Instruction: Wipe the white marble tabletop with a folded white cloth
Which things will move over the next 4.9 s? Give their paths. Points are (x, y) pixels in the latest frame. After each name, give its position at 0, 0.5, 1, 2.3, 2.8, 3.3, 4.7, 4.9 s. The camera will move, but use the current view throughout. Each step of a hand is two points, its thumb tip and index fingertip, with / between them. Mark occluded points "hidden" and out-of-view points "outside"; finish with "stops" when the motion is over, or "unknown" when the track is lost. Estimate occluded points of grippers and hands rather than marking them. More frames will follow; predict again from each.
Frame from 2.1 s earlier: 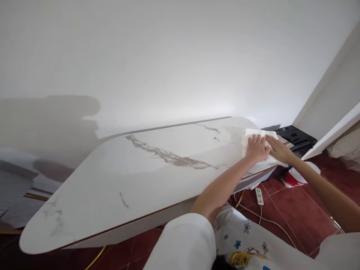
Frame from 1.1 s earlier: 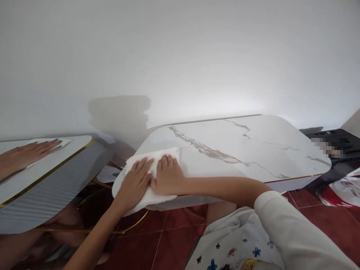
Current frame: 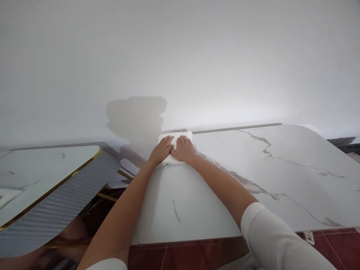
folded white cloth: (174, 147) (182, 139) (189, 142) (178, 206) (190, 166) (196, 144) (204, 149) (200, 162)
left hand: (172, 146)/(176, 143) (179, 137)/(182, 132) (187, 140)/(190, 135) (177, 199)/(179, 178) (190, 163)/(191, 151) (196, 143)/(196, 135) (202, 148)/(204, 139) (198, 159)/(200, 148)
right hand: (172, 148)/(179, 138) (179, 139)/(185, 131) (187, 142)/(193, 133) (177, 210)/(184, 182) (190, 168)/(194, 153) (195, 146)/(200, 136) (202, 152)/(208, 140) (197, 165)/(204, 150)

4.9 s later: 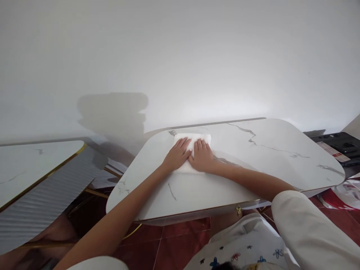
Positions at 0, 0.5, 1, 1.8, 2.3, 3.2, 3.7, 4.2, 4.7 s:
folded white cloth: (192, 152) (185, 174) (199, 167) (200, 131) (200, 130) (203, 148) (197, 184) (212, 183) (210, 145)
left hand: (190, 149)/(192, 140) (186, 171)/(186, 156) (200, 164)/(198, 152) (200, 130)/(200, 124) (200, 128)/(200, 123) (202, 147)/(203, 137) (197, 178)/(196, 162) (214, 179)/(209, 162) (211, 145)/(208, 135)
right hand: (189, 154)/(196, 141) (185, 177)/(191, 158) (201, 170)/(203, 154) (200, 133)/(203, 125) (201, 130)/(203, 123) (203, 150)/(206, 138) (198, 185)/(201, 164) (214, 185)/(212, 165) (210, 149)/(211, 137)

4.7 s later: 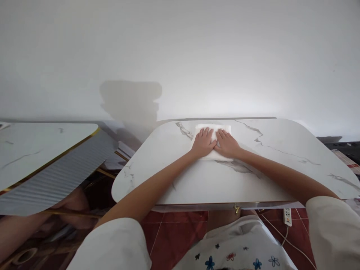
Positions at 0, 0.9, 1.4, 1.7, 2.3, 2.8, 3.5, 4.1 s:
folded white cloth: (214, 141) (216, 125) (221, 125) (220, 135) (213, 165) (228, 180) (222, 135) (223, 124)
left hand: (215, 140)/(213, 130) (218, 123)/(217, 117) (223, 125)/(222, 118) (221, 135)/(220, 126) (213, 165)/(212, 150) (230, 178)/(227, 158) (223, 133)/(223, 127) (223, 120)/(223, 116)
right hand: (214, 144)/(216, 132) (219, 125)/(220, 118) (223, 127)/(225, 119) (221, 138)/(224, 127) (214, 171)/(216, 152) (230, 185)/(230, 162) (224, 139)/(225, 128) (226, 119)/(226, 116)

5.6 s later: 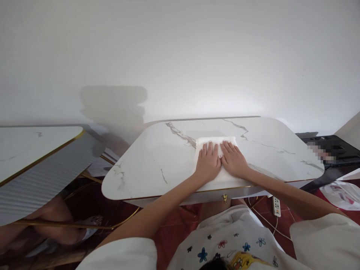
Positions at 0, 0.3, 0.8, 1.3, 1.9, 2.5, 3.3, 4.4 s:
folded white cloth: (219, 161) (222, 165) (228, 151) (220, 129) (219, 123) (225, 124) (227, 139) (234, 160)
left hand: (218, 157)/(216, 145) (221, 164)/(219, 150) (229, 151)/(226, 140) (220, 127)/(220, 121) (221, 121)/(219, 117) (226, 123)/(225, 118) (227, 138)/(226, 130) (236, 160)/(233, 146)
right hand: (223, 156)/(221, 144) (226, 163)/(222, 150) (232, 149)/(229, 139) (224, 126)/(222, 121) (224, 120)/(222, 116) (230, 122)/(228, 117) (231, 137)/(230, 129) (239, 157)/(235, 145)

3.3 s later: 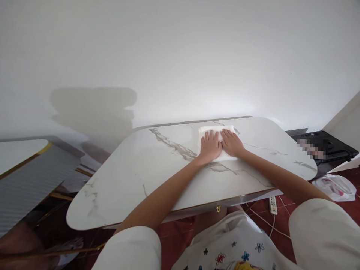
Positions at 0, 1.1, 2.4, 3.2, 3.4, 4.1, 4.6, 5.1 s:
folded white cloth: (218, 143) (227, 166) (220, 126) (224, 142) (224, 147) (228, 172) (232, 155) (221, 131)
left hand: (218, 142)/(217, 133) (229, 166)/(225, 151) (221, 123)/(219, 118) (225, 140)/(222, 131) (226, 146)/(223, 136) (231, 173)/(227, 156) (234, 158)/(231, 144) (224, 131)/(222, 124)
right hand: (223, 140)/(221, 132) (232, 163)/(227, 150) (224, 121)/(221, 117) (228, 139)/(225, 131) (229, 144)/(226, 135) (234, 168)/(229, 154) (236, 153)/(233, 142) (226, 129)/(223, 122)

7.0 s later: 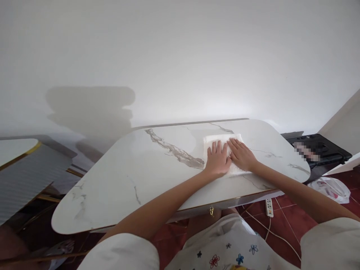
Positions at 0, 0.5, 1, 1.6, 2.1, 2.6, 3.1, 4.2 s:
folded white cloth: (226, 154) (233, 175) (236, 154) (225, 129) (226, 125) (231, 128) (234, 139) (249, 163)
left hand: (228, 157)/(226, 144) (236, 177)/(232, 160) (239, 156)/(236, 143) (228, 129)/(226, 122) (230, 125)/(227, 119) (235, 128)/(232, 121) (238, 139)/(234, 130) (255, 165)/(248, 149)
right hand: (231, 152)/(227, 142) (238, 172)/(232, 158) (240, 152)/(237, 141) (229, 127)/(227, 121) (229, 123)/(228, 118) (235, 125)/(232, 120) (238, 136)/(235, 128) (252, 159)/(247, 146)

